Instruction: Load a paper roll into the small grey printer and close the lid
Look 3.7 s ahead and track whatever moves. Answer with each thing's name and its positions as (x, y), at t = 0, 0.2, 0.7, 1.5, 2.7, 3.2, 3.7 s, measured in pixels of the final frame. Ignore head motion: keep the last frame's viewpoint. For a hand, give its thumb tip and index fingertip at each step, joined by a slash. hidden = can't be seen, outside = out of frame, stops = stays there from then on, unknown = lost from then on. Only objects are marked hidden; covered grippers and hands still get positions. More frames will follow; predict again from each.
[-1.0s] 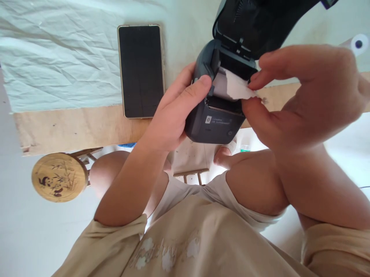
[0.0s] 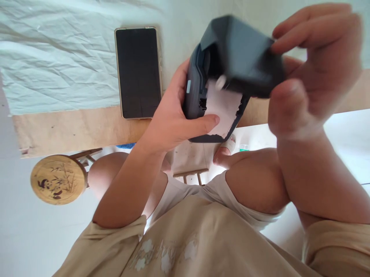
small grey printer: (223, 85) (223, 87) (221, 90) (227, 92) (221, 94) (218, 99) (218, 91)
paper roll with wide black core: (223, 104) (222, 125) (213, 132) (218, 128) (228, 98) (231, 105) (297, 58)
left hand: (217, 117)/(214, 70) (221, 117)/(214, 65) (228, 99)/(212, 81) (198, 58)/(234, 78) (219, 82)/(220, 81) (222, 79)/(227, 80) (213, 69)/(215, 80)
right hand: (287, 81)/(272, 43) (244, 98)/(244, 47) (225, 118)/(230, 61) (232, 118)/(242, 58) unknown

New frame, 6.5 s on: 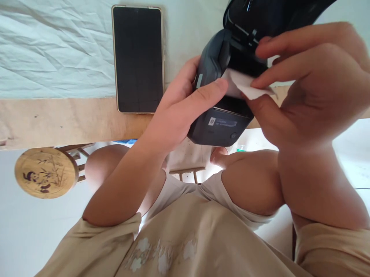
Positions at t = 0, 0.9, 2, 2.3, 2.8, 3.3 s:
small grey printer: (224, 92) (237, 88) (235, 91) (237, 89) (240, 88) (236, 90)
paper roll with narrow core: (238, 85) (233, 130) (232, 134) (231, 133) (247, 99) (241, 98)
left hand: (231, 71)/(229, 66) (235, 110)/(231, 67) (211, 57)/(240, 77) (206, 52)/(234, 74) (224, 65)/(242, 68) (232, 72)/(241, 68)

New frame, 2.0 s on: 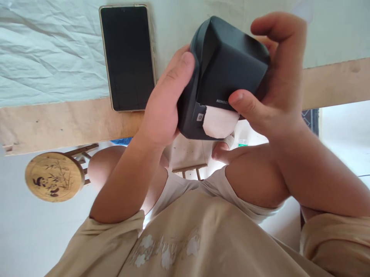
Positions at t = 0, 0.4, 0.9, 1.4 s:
paper roll with narrow core: (220, 122) (218, 121) (228, 84) (226, 86)
left hand: (192, 46)/(223, 63) (187, 41)/(216, 61) (206, 53)/(225, 54) (215, 60)/(225, 55)
right hand: (231, 98)/(248, 30) (239, 100)/(245, 31) unknown

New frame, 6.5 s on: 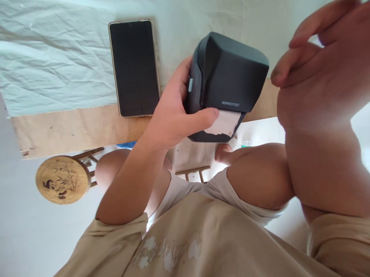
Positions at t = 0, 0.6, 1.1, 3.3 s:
small grey printer: (224, 86) (223, 86) (222, 87) (211, 87)
paper roll with wide black core: (224, 123) (221, 126) (219, 125) (226, 88)
left hand: (219, 103)/(217, 65) (229, 90)/(218, 68) (224, 90)/(216, 73) (211, 71)/(211, 67)
right hand: (362, 6)/outside (233, 108)/(233, 58) (226, 112)/(229, 56) (237, 79)/(235, 65)

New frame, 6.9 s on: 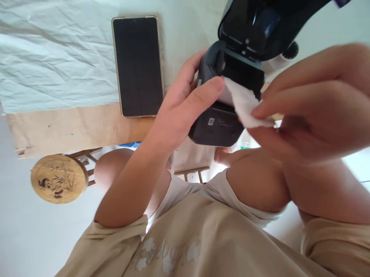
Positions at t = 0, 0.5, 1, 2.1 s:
small grey printer: (225, 96) (228, 92) (234, 91) (236, 94)
paper roll with narrow core: (237, 94) (232, 100) (227, 130) (224, 135)
left hand: (220, 75)/(220, 51) (222, 120)/(221, 50) (221, 122)/(219, 51) (224, 104)/(234, 64)
right hand: (245, 114)/(249, 109) (251, 131)/(253, 112) unknown

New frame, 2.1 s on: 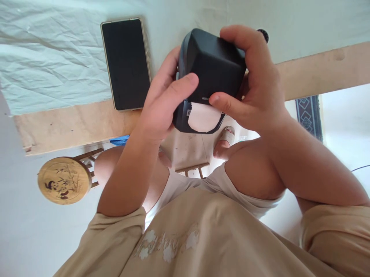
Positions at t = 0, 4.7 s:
small grey printer: (208, 78) (201, 91)
left hand: (195, 86)/(205, 52) (200, 57)/(195, 67)

